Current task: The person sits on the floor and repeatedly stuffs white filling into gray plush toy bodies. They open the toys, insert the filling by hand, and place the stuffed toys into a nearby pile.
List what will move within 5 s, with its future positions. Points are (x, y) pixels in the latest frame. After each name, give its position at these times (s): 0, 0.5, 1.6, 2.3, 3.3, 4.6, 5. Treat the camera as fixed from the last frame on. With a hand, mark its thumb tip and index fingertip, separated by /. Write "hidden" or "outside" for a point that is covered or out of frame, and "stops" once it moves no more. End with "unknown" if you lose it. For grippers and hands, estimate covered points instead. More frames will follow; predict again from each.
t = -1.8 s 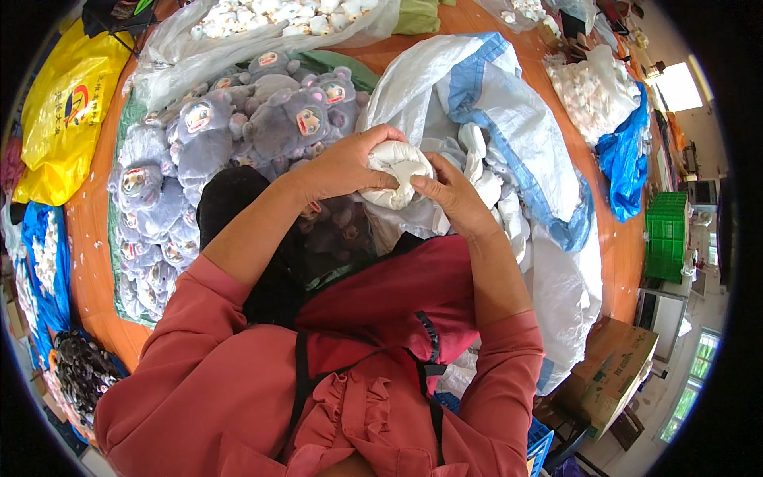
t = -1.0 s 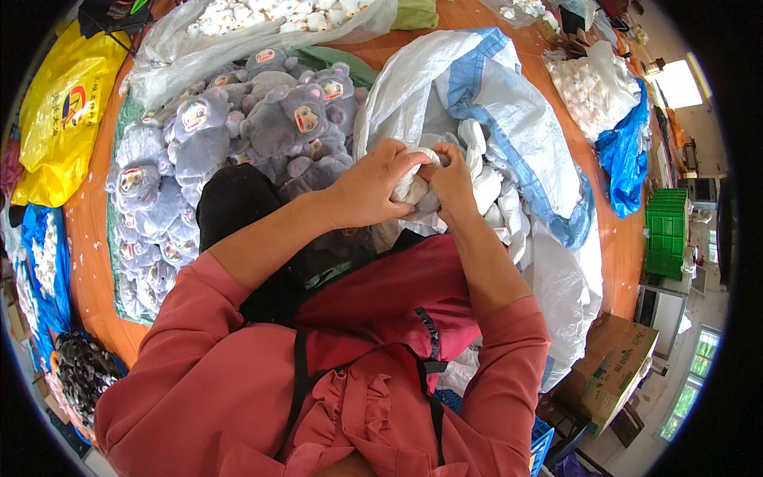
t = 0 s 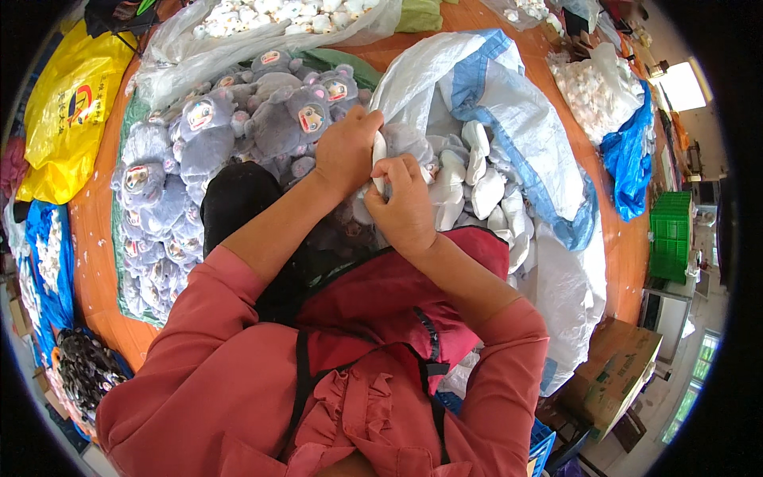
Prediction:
gray plush toy with white lining: (391, 155) (399, 168) (404, 190) (411, 189) (394, 194) (394, 181) (389, 177)
left hand: (378, 140)/(377, 127) (376, 155)/(381, 142) (386, 174)/(391, 167) (376, 153)/(380, 142) (371, 170)/(380, 159) (378, 172)/(391, 151) (361, 158)/(378, 139)
right hand: (375, 187)/(380, 172) (431, 163)/(427, 165) (436, 159)/(442, 171) (453, 150)/(446, 157) (418, 178)/(408, 172) (413, 182)/(419, 176) (411, 177)/(418, 172)

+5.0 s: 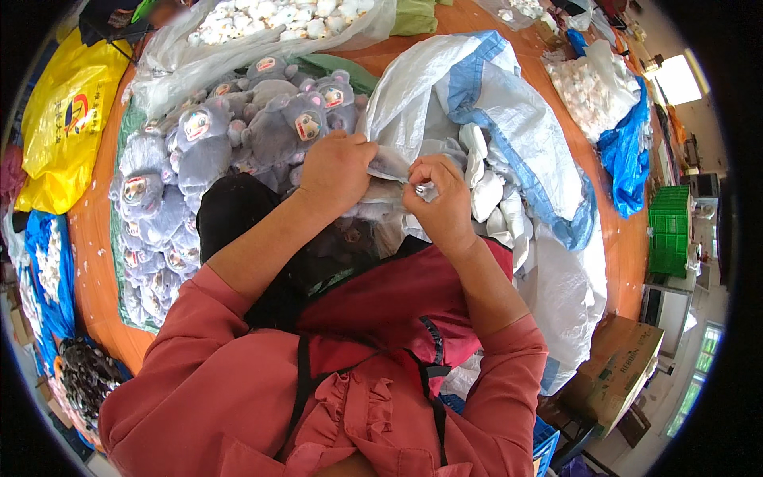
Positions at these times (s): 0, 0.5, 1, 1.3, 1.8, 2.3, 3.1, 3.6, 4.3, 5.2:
gray plush toy with white lining: (387, 185) (390, 182) (400, 207) (405, 213) (400, 224) (403, 228) (401, 230) (410, 218) (285, 62) (285, 106)
left hand: (359, 166)/(376, 147) (369, 155)/(385, 142) (379, 167)/(391, 154) (395, 171)/(400, 150) (390, 167)/(396, 161) (394, 166)/(399, 161) (400, 177)/(400, 173) (405, 174)/(404, 170) (235, 76)/(231, 69) (241, 93)/(239, 85)
right hand: (410, 184)/(417, 180) (422, 179)/(435, 146) (403, 204)/(411, 170) (402, 188)/(417, 172) (410, 175)/(410, 176) (409, 176)/(411, 177) (410, 181)/(416, 181) (412, 175)/(414, 174) (442, 160)/(436, 164) (442, 169)/(435, 168)

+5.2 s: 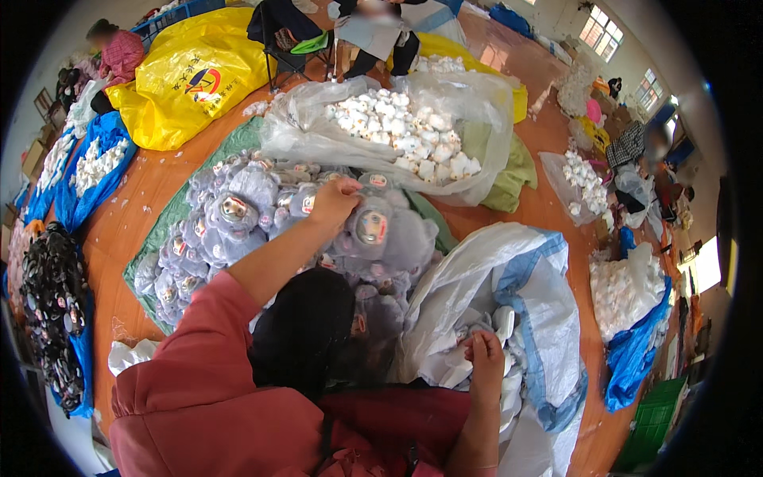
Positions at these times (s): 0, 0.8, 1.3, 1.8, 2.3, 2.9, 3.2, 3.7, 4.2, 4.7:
gray plush toy with white lining: (387, 233) (386, 283) hidden hidden hidden hidden hidden hidden hidden hidden
white woven sack with blue stripe: (525, 322) (525, 322) (525, 322) (525, 322) (572, 379) (598, 421) (599, 444) (608, 442) (562, 399) (579, 384)
left hand: (364, 202)/(365, 193) (353, 292)/(377, 290) (374, 283)/(399, 285) (388, 309)/(402, 312) (398, 303)/(415, 302) (569, 383)/(584, 363) (606, 390)/(617, 387) (554, 398)/(589, 383) (428, 309)/(428, 279) (504, 289)/(498, 281)
right hand: (479, 339)/(474, 336) (502, 345)/(498, 342) (474, 435)/(469, 433) (538, 383)/(523, 382) (544, 366)/(531, 365) (598, 411)/(596, 405) (557, 456)/(582, 434) (574, 419)/(576, 418) (587, 422)/(587, 419) (602, 414)/(600, 410)

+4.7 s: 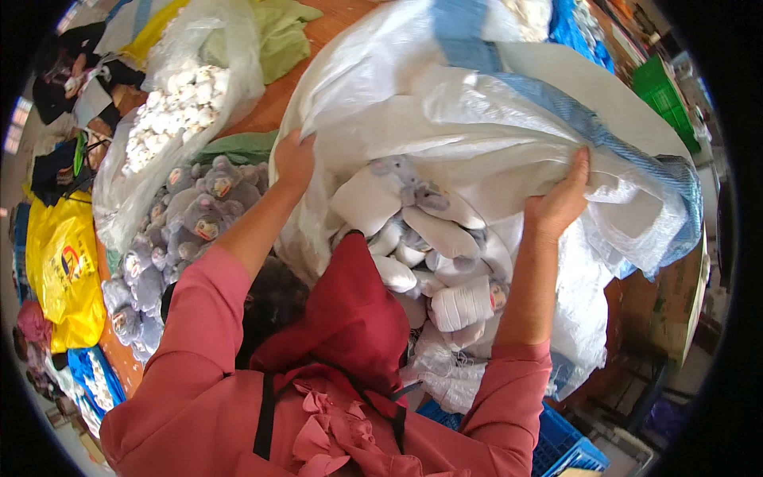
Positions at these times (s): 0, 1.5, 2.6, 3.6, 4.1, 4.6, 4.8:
white woven sack with blue stripe: (465, 155) (482, 178) (452, 162) stops
gray plush toy with white lining: hidden hidden (494, 234) (251, 268) (282, 292) (281, 310) (273, 311)
left hand: (314, 132)/(307, 131) (288, 107)/(293, 102) (300, 193)/(307, 176) (244, 281)/(217, 250) (250, 277)/(259, 257) (264, 305)/(257, 279) (256, 309)/(251, 287)
right hand: (582, 150)/(576, 144) (591, 189)/(586, 186) (489, 250)/(491, 240) (259, 286)/(243, 242) (284, 284)/(256, 257) (272, 284)/(264, 269) (266, 282)/(260, 270)

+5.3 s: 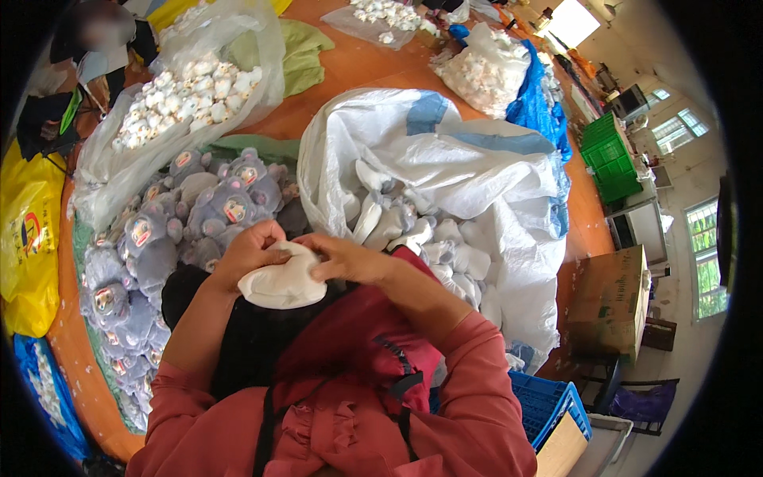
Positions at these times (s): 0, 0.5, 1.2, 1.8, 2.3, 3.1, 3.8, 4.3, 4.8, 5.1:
gray plush toy with white lining: (284, 278) (295, 256) (330, 245) (321, 243) (311, 235) (313, 231) (301, 243) (293, 242) (289, 251) (274, 235)
left hand: (290, 255)/(282, 245) (291, 227)/(292, 224) (332, 261)/(332, 229) (326, 261)/(312, 219) (307, 242)/(305, 219) (316, 246)/(301, 220) (298, 229)/(293, 215) (284, 236)/(276, 211) (282, 237)/(276, 211) (261, 215)/(250, 188)
right hand: (307, 277)/(291, 250) (303, 246)/(304, 247) (319, 231)/(325, 228) (326, 232)/(330, 225) (321, 238)/(326, 227) (322, 235)/(329, 227) (304, 254)/(311, 239) (313, 238)/(320, 223) (306, 259)/(308, 259) (311, 270)/(323, 267)

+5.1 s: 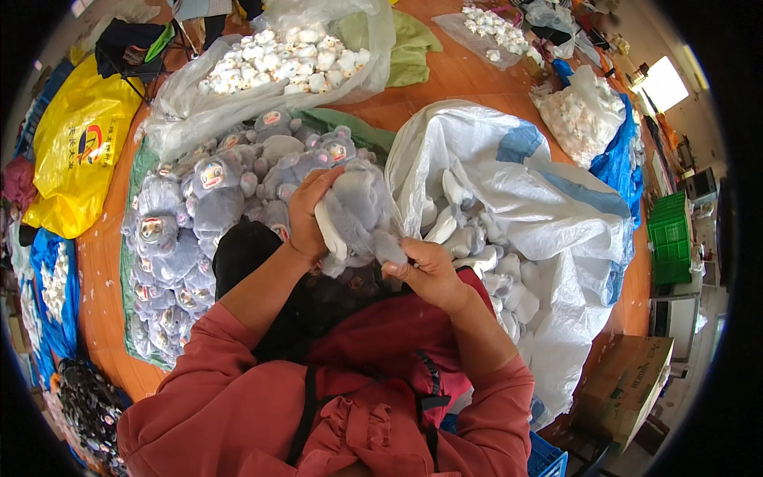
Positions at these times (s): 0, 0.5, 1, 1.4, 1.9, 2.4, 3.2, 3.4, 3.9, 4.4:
gray plush toy with white lining: (358, 221) (368, 234) (377, 243) (383, 235) (381, 228) (394, 254) (381, 210) (374, 210) (372, 219) (380, 226)
left hand: (349, 196)/(347, 167) (366, 219)/(368, 189) (369, 231)/(379, 202) (373, 225)/(381, 197) (359, 216)/(366, 207) (376, 243)/(374, 232) (345, 211)/(352, 203) (343, 211)/(355, 199) (351, 222)/(369, 198) (358, 223)/(377, 202)
right hand: (385, 267)/(396, 267) (396, 239)/(394, 224) (391, 238)/(383, 234) (421, 230)/(431, 254) (427, 213)/(422, 209) (416, 209)/(413, 214) (433, 194)/(432, 192) (402, 222)/(401, 211) (375, 242)/(378, 232) (400, 232)/(408, 225)

